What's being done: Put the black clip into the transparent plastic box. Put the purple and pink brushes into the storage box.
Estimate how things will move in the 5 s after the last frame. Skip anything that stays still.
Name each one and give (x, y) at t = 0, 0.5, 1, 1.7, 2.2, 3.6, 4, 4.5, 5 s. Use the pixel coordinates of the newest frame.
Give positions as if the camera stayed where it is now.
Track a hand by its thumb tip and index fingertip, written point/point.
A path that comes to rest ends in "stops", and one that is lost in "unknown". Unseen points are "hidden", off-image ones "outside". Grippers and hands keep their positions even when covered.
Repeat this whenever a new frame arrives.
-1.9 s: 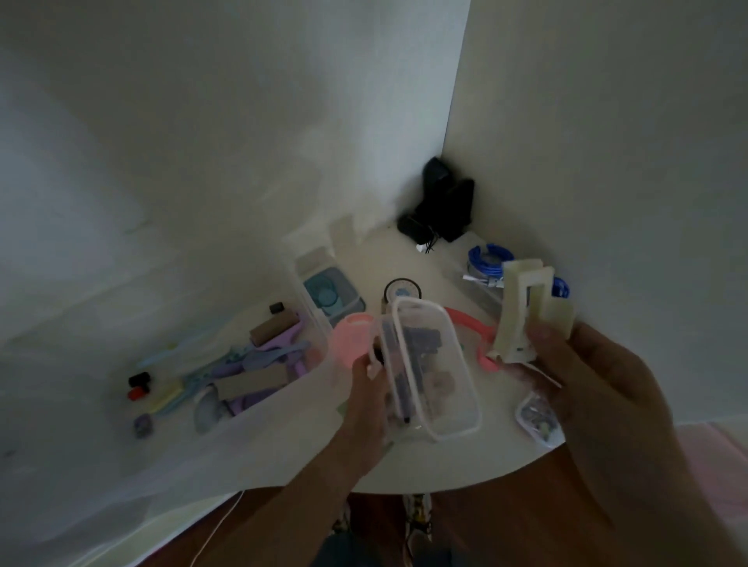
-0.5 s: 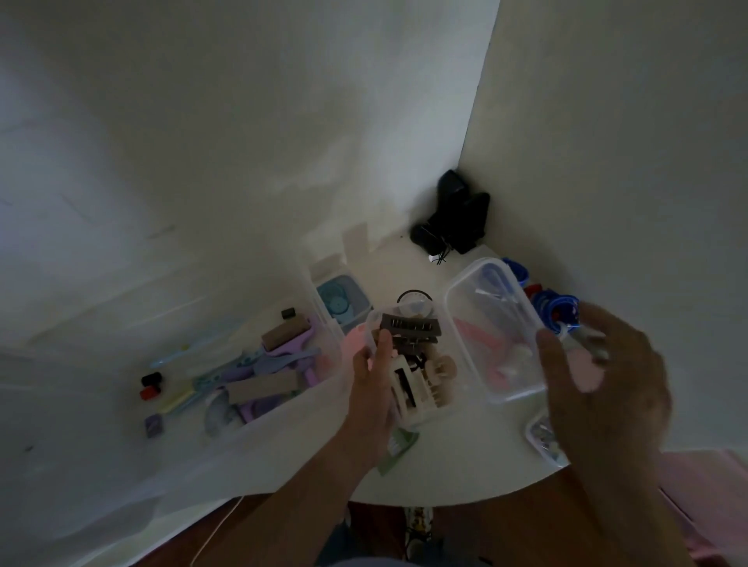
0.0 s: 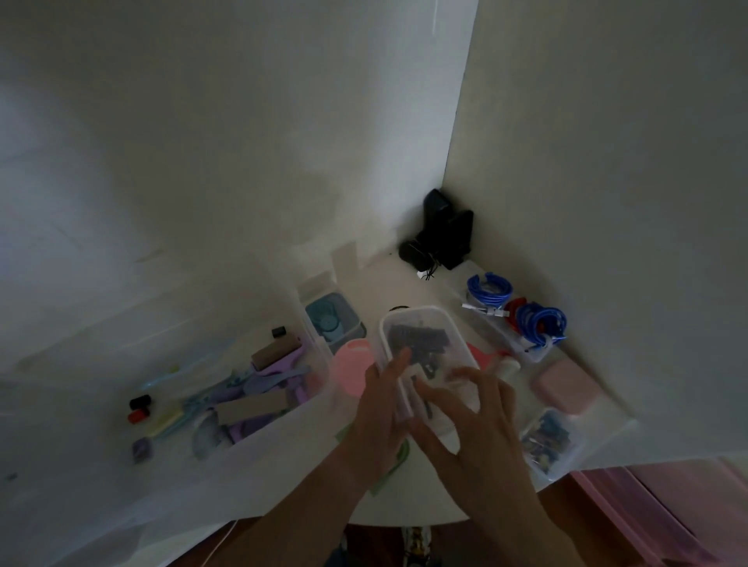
cream plastic clip: (418, 392) (438, 396) (440, 390) (431, 280) (408, 286) hidden hidden hidden hidden
small transparent plastic box: (428, 368) (437, 369) (438, 361) (414, 275) (391, 288) (394, 293) stops
transparent box lid: (431, 362) (440, 364) (441, 357) (414, 265) (391, 283) (394, 290) stops
purple lint roller with white roll: (228, 430) (228, 430) (228, 430) (228, 430) hidden (236, 426) (240, 426) (214, 407) (382, 363)
flat beige rectangular block: (251, 407) (251, 407) (251, 407) (251, 407) hidden (242, 375) (255, 399) (222, 379) (447, 322)
left hand: (412, 354)/(416, 355) (419, 350)/(418, 362) (434, 351)/(421, 370) (386, 263)/(378, 291) (352, 265)/(345, 270) (223, 428)/(212, 424) (208, 429)/(206, 427) (183, 393)/(186, 389) (345, 356)/(352, 358)
right hand: (409, 424)/(416, 385) (413, 419)/(436, 347) (411, 410)/(437, 344) (447, 267)/(451, 275) (405, 274)/(405, 271) (254, 399)/(257, 367) (233, 405)/(239, 402) (196, 396)/(199, 395) (399, 341)/(426, 326)

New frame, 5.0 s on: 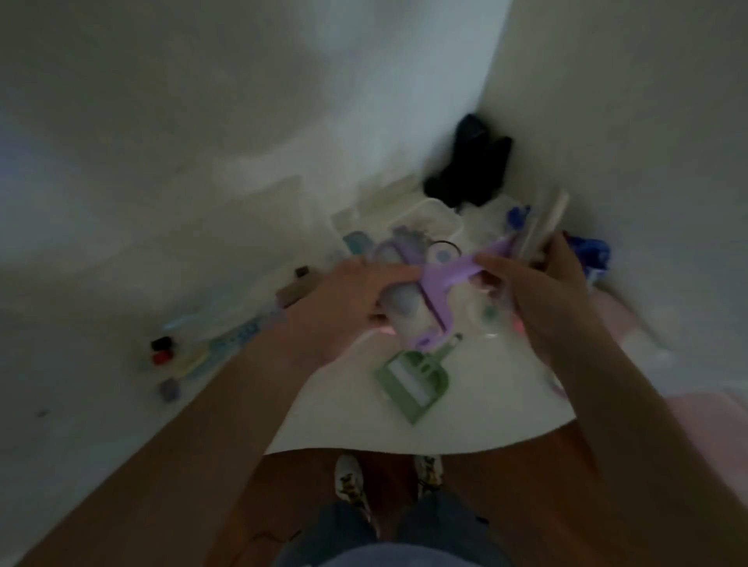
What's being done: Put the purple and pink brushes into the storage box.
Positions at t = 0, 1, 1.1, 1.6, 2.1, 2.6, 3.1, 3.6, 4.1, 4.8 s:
purple lint roller with white roll: (435, 292) (491, 370) (499, 378) (483, 375) stops
flat beige rectangular block: (538, 231) (535, 395) (548, 395) (558, 335) (448, 256) (351, 247) (352, 256) stops
small black cylinder: (302, 271) (302, 271) (302, 271) (302, 271) (302, 271) (302, 271) (302, 271) (292, 274) (282, 276) (286, 278)
left hand: (418, 273)/(424, 276) (511, 366)/(510, 366) (515, 373)/(506, 358) (538, 334)/(541, 329) (443, 240)/(446, 241) (328, 224)/(327, 207) (265, 276)/(265, 258) (262, 336)/(255, 310) (217, 355)/(215, 344) (286, 281)/(276, 279)
right hand: (476, 257)/(500, 243) (510, 398)/(540, 393) (526, 402)/(550, 405) (561, 329)/(559, 335) (463, 257)/(450, 243) (350, 230)/(364, 241) (366, 216)/(366, 211) (284, 287)/(286, 273) (282, 280)/(272, 273) (290, 281)/(285, 272)

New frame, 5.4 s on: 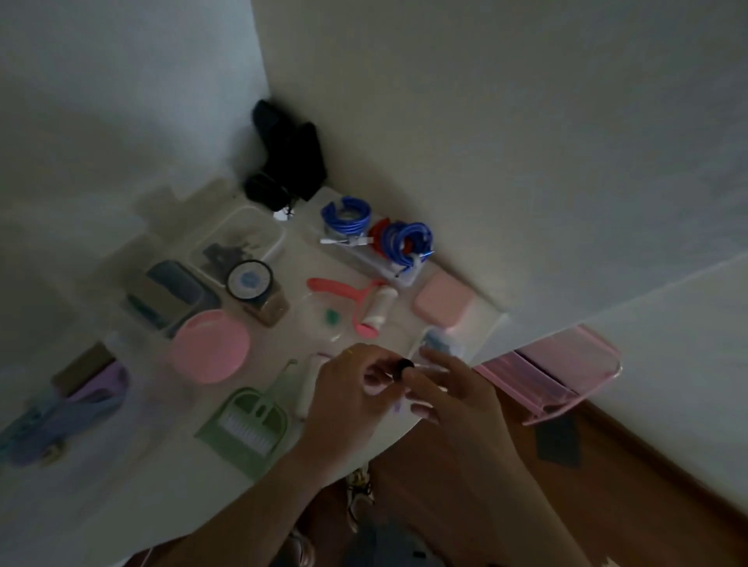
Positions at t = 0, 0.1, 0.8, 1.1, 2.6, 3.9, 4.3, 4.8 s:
small black cylinder: (402, 368) (437, 355) hidden hidden hidden (437, 308) (439, 308) hidden
left hand: (412, 378)/(405, 364) (438, 364)/(432, 353) (472, 324)/(424, 285) (457, 322)/(418, 281) (457, 317)/(418, 287) (455, 317)/(432, 297) (458, 315)/(428, 294) (117, 340)/(116, 321)
right hand: (409, 376)/(413, 357) (423, 361)/(433, 340) (444, 313)/(461, 285) (439, 304)/(457, 280) (429, 295)/(428, 299) (448, 299)/(445, 295) (458, 306)/(452, 301) (136, 316)/(126, 302)

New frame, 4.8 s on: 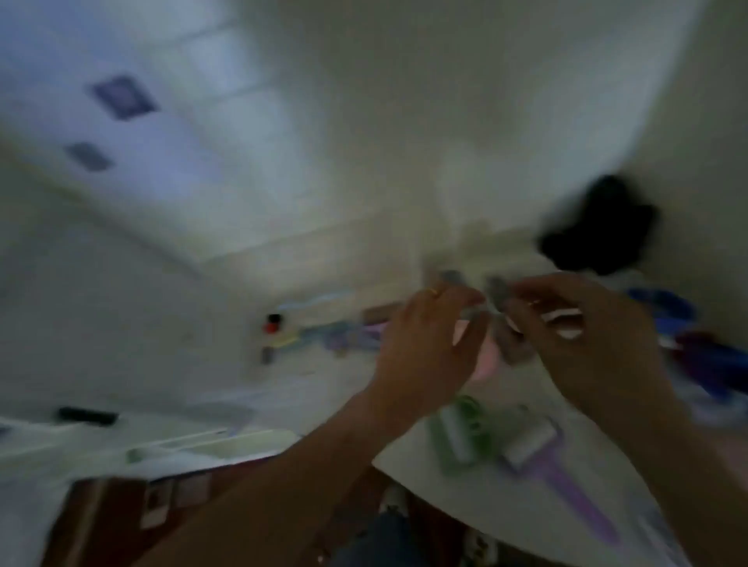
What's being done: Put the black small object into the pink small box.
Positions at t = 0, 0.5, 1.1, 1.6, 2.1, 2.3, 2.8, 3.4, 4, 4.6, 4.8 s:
small black cylinder: (275, 318) (275, 318) (274, 316) (273, 314) (441, 279) (634, 331) (737, 476) hidden hidden hidden hidden
small red cylinder: (272, 327) (272, 327) hidden hidden (432, 303) (591, 336) (705, 467) (712, 457) (710, 454) (735, 453) (730, 453)
pink square zip case: hidden hidden hidden hidden (746, 463) (746, 463) (746, 463) (741, 457) outside outside outside
left hand: (482, 313)/(480, 300) (239, 353)/(230, 340) (268, 312)/(268, 307) (271, 312)/(270, 312) (426, 291)/(432, 278) (591, 319)/(602, 317) (742, 489)/(729, 466) (736, 465)/(741, 461) (725, 461)/(718, 457) outside outside
right hand: (510, 305)/(510, 293) (294, 330)/(304, 301) (295, 322)/(292, 310) (288, 320)/(287, 309) (441, 281)/(445, 274) (640, 339)/(650, 332) outside (718, 472)/outside outside outside outside

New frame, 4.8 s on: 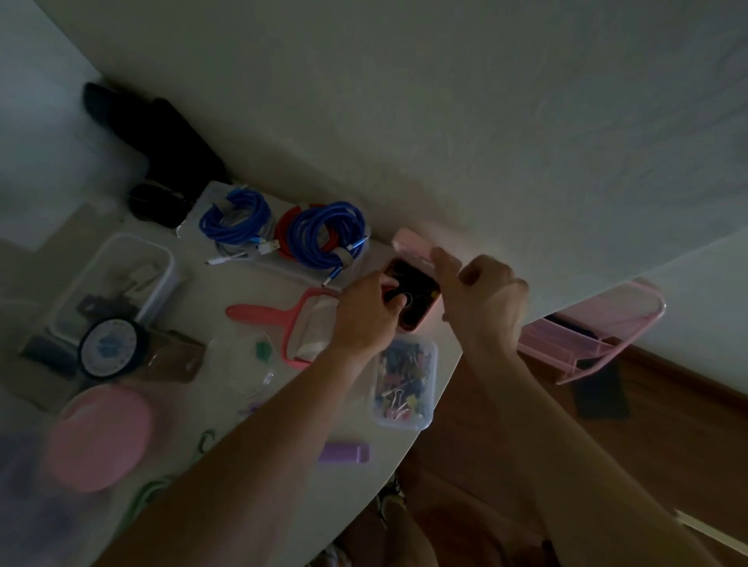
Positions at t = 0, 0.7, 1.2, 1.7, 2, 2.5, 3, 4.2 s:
pink square zip case: (416, 282) (416, 276) (417, 277) (415, 283) (410, 288) (414, 291) (413, 289) (368, 263)
left hand: (403, 290)/(395, 276) (399, 289)/(402, 292) (399, 290)/(394, 282) (388, 289)/(389, 283) (378, 293)/(373, 291) (390, 301)/(378, 292) (404, 303)/(390, 297) (368, 257)/(358, 261)
right hand: (441, 250)/(455, 284) (400, 310)/(396, 292) (410, 305)/(413, 295) (423, 318)/(421, 312) (444, 278)/(456, 289) (418, 305)/(450, 275) (468, 281)/(459, 257) (454, 294)/(449, 287)

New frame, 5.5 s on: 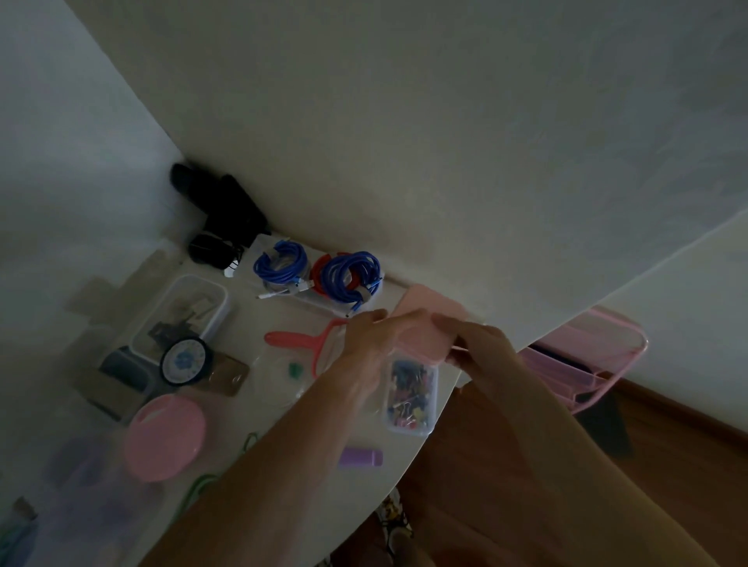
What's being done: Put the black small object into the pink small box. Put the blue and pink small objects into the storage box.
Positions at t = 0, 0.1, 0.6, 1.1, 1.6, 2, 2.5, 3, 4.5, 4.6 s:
pink square zip case: (428, 321) (421, 318) (407, 326) hidden hidden hidden hidden hidden outside hidden
blue brush with yellow bristles: hidden hidden outside outside outside outside outside outside (188, 537) (188, 537)
left hand: (428, 317)/(408, 327) (413, 314)/(392, 323) (355, 328)/(346, 324) outside outside outside outside outside outside outside
right hand: (433, 321)/(436, 329) (428, 323)/(433, 329) (414, 304)/(443, 300) outside outside outside outside outside outside outside

